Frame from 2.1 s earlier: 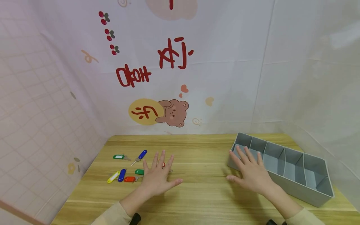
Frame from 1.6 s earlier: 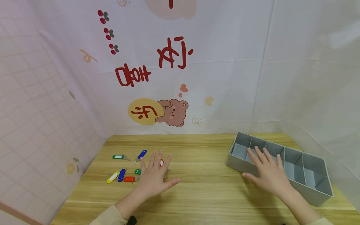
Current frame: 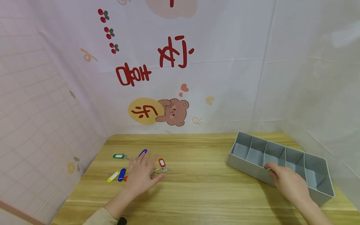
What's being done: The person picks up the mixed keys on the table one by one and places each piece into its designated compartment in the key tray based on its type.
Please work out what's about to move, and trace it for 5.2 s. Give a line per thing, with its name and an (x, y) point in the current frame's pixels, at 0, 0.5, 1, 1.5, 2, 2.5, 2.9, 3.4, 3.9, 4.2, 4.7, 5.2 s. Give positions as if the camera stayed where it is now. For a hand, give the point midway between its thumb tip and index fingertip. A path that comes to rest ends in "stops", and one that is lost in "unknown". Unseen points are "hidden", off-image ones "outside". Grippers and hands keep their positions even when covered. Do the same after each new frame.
gray five-compartment tray: (280, 166) (276, 165) (261, 162) (241, 160) (226, 159) (217, 160) (213, 160) stops
left hand: (161, 166) (152, 164) (144, 162) (137, 162) (130, 162) (126, 161) (124, 160) (121, 158) (119, 157) (119, 159) (115, 164) (116, 169)
right hand: (269, 172) (265, 172) (253, 170) (236, 171) (223, 172) (215, 172) (211, 173) (215, 167) (230, 157) (242, 152) (250, 150) (253, 150)

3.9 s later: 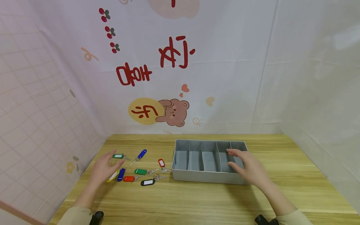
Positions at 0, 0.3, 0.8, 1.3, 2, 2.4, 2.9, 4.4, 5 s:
key with yellow tag: (113, 177) (113, 177) (113, 177) (113, 177) (113, 177) (113, 177) (110, 178) (118, 168) (123, 162)
left hand: (118, 157) (118, 159) (115, 164) (115, 169) (116, 171) (117, 172) (117, 174) (117, 169) (122, 161)
right hand: (229, 158) (242, 154) (250, 152) (253, 152) (251, 152) (250, 154) stops

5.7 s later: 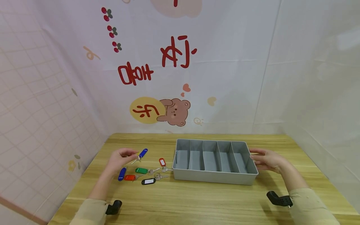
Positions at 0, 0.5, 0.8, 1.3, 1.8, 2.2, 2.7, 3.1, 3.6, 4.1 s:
key with yellow tag: (137, 156) (150, 153) (161, 150) (179, 148) (199, 149) (211, 151) (225, 151) (236, 152) (244, 151) (247, 154)
left hand: (136, 155) (149, 153) (159, 151) (178, 149) (198, 150) (211, 152) (225, 151) (237, 152) (245, 151) (248, 153)

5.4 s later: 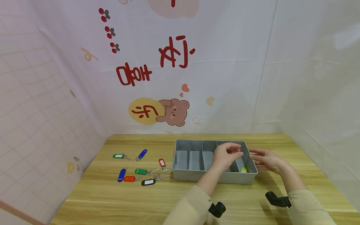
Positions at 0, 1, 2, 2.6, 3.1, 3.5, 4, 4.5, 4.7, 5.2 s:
left hand: (243, 151) (233, 158) (206, 156) (187, 159) (171, 160) (162, 165) (156, 173) (155, 178) stops

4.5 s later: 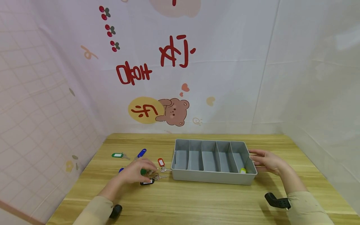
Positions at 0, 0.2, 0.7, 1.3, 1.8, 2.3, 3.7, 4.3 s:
key with black tag: (148, 182) (148, 182) (148, 182) (149, 182) (153, 185) (155, 183) (152, 168) (157, 157)
left hand: (154, 178) (154, 179) (154, 180) (155, 181) (156, 180) (155, 176) (150, 163) (152, 152)

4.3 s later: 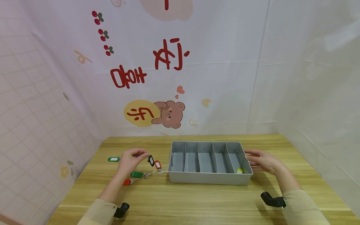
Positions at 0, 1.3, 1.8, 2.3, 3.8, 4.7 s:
key with black tag: (151, 160) (167, 153) (175, 151) (184, 152) (216, 163) (223, 156)
left hand: (148, 155) (165, 147) (172, 144) (183, 145) (217, 156) (225, 149)

